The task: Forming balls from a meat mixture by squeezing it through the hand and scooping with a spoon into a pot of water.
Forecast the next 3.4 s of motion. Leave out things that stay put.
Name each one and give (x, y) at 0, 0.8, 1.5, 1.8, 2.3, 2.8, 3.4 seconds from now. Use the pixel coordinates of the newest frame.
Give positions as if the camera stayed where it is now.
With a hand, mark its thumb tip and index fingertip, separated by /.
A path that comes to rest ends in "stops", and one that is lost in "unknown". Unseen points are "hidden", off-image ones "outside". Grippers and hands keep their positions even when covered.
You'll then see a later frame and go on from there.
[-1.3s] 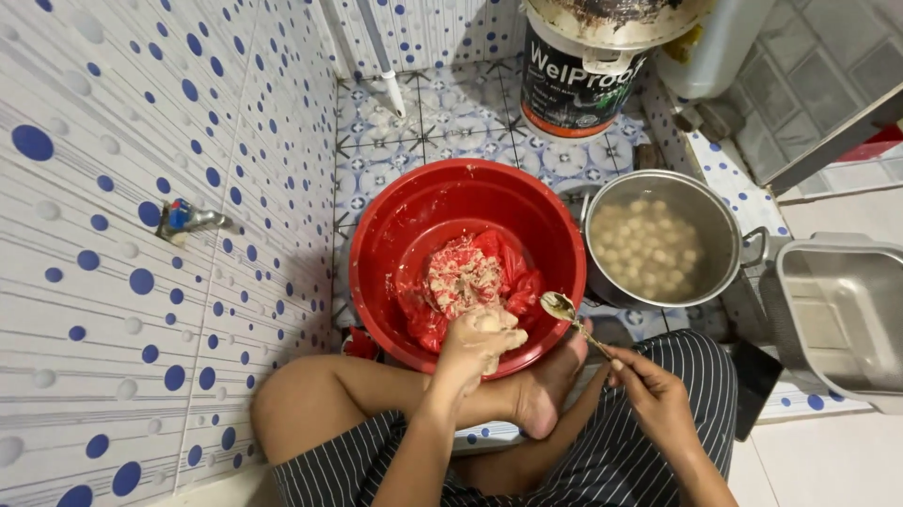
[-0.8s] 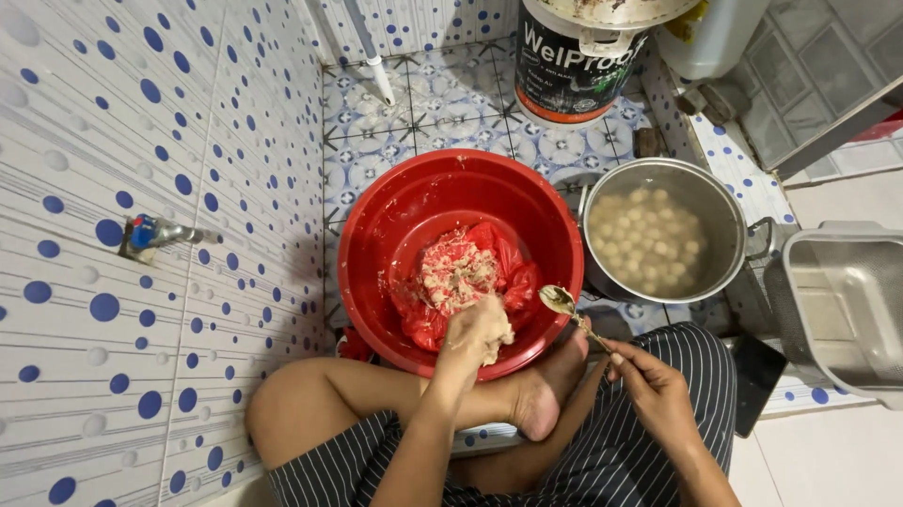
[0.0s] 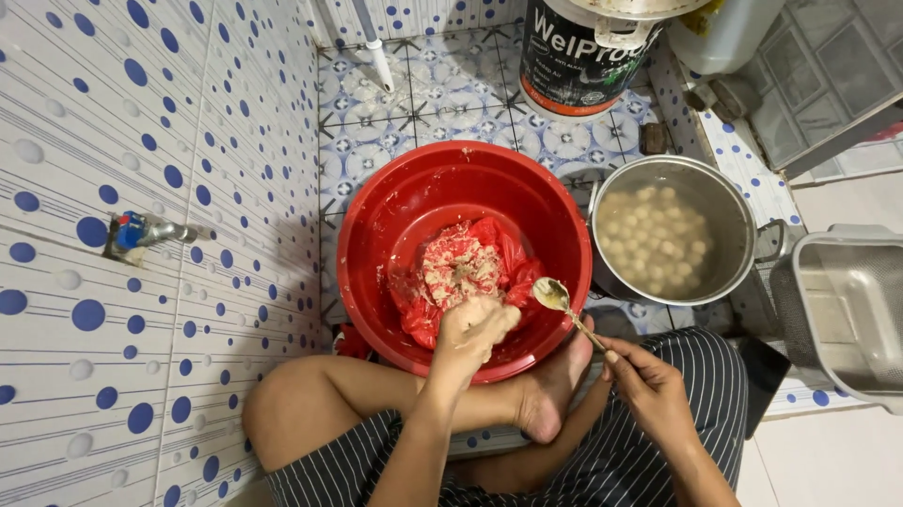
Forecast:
metal spoon: (571, 315) (562, 307) (512, 320) (515, 334) (628, 276) (708, 235) (657, 261)
left hand: (505, 317)/(504, 320) (515, 320)/(509, 304) (508, 326)/(504, 321) (489, 326)/(489, 322) (482, 329)/(475, 331) (472, 325)/(466, 333) (448, 273)/(443, 274)
right hand: (610, 358)/(598, 340) (605, 360)/(595, 334) (566, 378)/(545, 339) (559, 373)/(539, 357) (686, 283)/(677, 292) (721, 260)/(712, 253) (678, 299)/(671, 289)

